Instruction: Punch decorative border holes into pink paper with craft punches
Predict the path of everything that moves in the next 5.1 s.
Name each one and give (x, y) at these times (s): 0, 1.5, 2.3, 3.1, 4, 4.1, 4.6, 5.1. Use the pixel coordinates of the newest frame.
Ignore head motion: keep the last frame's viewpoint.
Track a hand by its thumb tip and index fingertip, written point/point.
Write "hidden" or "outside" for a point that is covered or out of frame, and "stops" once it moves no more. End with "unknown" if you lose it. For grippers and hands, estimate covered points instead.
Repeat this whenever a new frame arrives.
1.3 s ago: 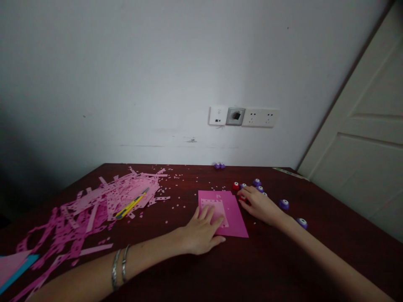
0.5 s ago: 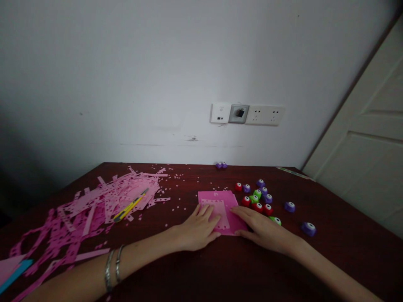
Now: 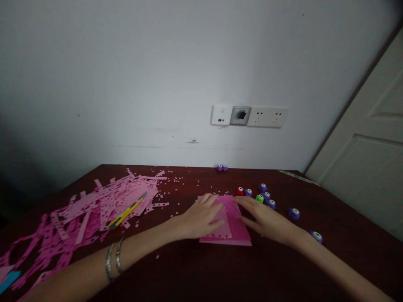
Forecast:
light pink paper with punched border: (219, 221) (219, 221) (219, 221) (219, 221) (220, 202) (219, 191) (220, 191) (228, 218)
small purple craft punch: (219, 169) (219, 166) (217, 192) (216, 199) stops
left hand: (223, 223)/(224, 205) (220, 168)/(216, 170) (216, 195)/(215, 194) (213, 200)/(209, 197) (210, 198)/(203, 195) (209, 190)/(201, 187) (210, 191)/(203, 190) (213, 202)/(209, 203)
right hand: (241, 217)/(231, 201) (228, 172)/(226, 173) (223, 196)/(219, 192) (225, 201)/(219, 193) (232, 194)/(228, 194) (233, 190)/(230, 191) (229, 186)/(228, 187) (228, 203)/(227, 207)

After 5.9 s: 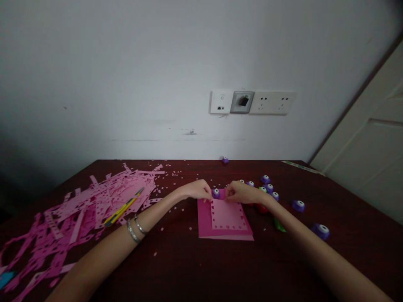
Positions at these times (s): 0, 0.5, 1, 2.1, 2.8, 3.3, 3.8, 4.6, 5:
left hand: (212, 199)/(210, 203) (211, 198)/(209, 202) (211, 195)/(208, 199) (209, 194)/(208, 196) (213, 186)/(208, 190) (218, 193)/(209, 193) (216, 195)/(210, 192) (215, 189)/(208, 192) (221, 240)/(222, 214)
right hand: (229, 199)/(233, 203) (230, 196)/(230, 200) (229, 195)/(229, 198) (227, 192)/(227, 195) (222, 188)/(224, 192) (220, 193)/(224, 197) (219, 192)/(224, 197) (220, 189)/(225, 194) (220, 193)/(213, 182)

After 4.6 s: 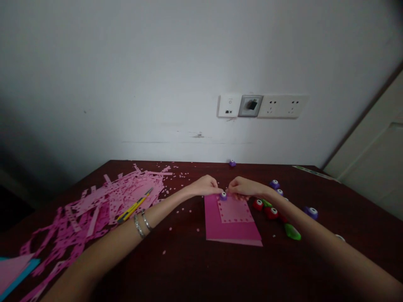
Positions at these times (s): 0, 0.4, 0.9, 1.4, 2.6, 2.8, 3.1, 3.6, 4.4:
small purple craft punch: (223, 195) (223, 195) (222, 195) (255, 173) (260, 182) stops
small purple craft punch: (232, 164) (232, 164) (232, 164) (232, 164) (232, 164) (232, 163) (232, 162) (230, 160) (223, 189)
left hand: (222, 192)/(215, 194) (228, 243)/(229, 217) (225, 251)/(229, 223) (220, 255)/(227, 227) (224, 164)/(225, 166) (228, 164)/(228, 166) (229, 164)/(229, 165) (227, 162)/(228, 164) (222, 194)/(221, 189)
right hand: (228, 192)/(233, 197) (227, 196)/(220, 185) (228, 196)/(219, 186) (254, 175)/(253, 168) (235, 166)/(239, 167) (232, 165)/(236, 167) (231, 165)/(236, 165) (233, 164)/(236, 163) (230, 194)/(227, 190)

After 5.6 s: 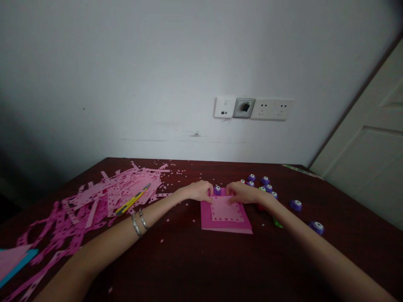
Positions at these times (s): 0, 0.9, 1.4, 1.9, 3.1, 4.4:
light pink paper with punched border: (226, 209) (224, 206) (223, 206) (223, 207) (222, 202) (221, 202)
left hand: (213, 203)/(212, 198) (212, 194)/(210, 196) (212, 194)/(210, 196) (213, 194)/(210, 195) (211, 191)/(209, 193) (219, 187)/(211, 188)
right hand: (230, 202)/(232, 198) (230, 194)/(231, 199) (230, 194)/(229, 198) (230, 193)/(230, 198) (228, 190)/(227, 193) (222, 186)/(221, 190)

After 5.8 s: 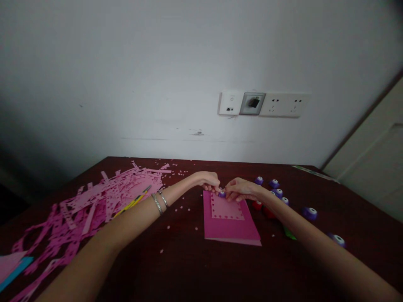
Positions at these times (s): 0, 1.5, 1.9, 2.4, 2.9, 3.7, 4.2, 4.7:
light pink paper with punched border: (226, 206) (226, 206) (226, 206) (224, 206) (222, 206) (231, 166) (229, 168) (228, 169)
small purple craft punch: (222, 193) (239, 179) (241, 180) (243, 183) stops
right hand: (225, 192)/(225, 196) (240, 181)/(238, 175) (242, 181)/(241, 175) (236, 200)/(228, 193) (236, 202)/(230, 197) (243, 172)/(244, 172) (242, 174)/(241, 176) (241, 176)/(241, 178)

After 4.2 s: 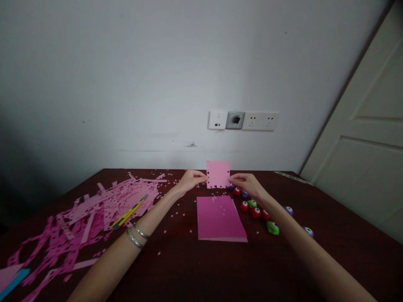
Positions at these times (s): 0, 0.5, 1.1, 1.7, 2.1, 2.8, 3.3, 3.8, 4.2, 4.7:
light pink paper with punched border: (219, 174) (218, 176) (217, 179) (217, 184) (222, 200) (238, 232) (240, 234) (239, 234) (240, 238) (240, 240)
dark pink paper sheet: (220, 217) (220, 217) (220, 217) (220, 217) (220, 217) (217, 215) (218, 216) (217, 211) (166, 187) (104, 176)
left hand: (208, 178)/(207, 181) (207, 179)/(207, 182) (209, 183)/(209, 185) (207, 188)/(207, 190) (203, 201)/(202, 207) (206, 211)/(205, 198) (205, 210)/(199, 200) (203, 198)/(204, 196) (152, 178)/(152, 179) (107, 159)/(111, 158)
right hand: (229, 180)/(229, 182) (229, 181)/(229, 183) (228, 184)/(227, 186) (230, 189)/(228, 191) (235, 208)/(235, 209) (254, 239)/(255, 241) (254, 242)/(255, 243) (254, 243)/(256, 244) (253, 246)/(256, 247) (253, 248)/(257, 249)

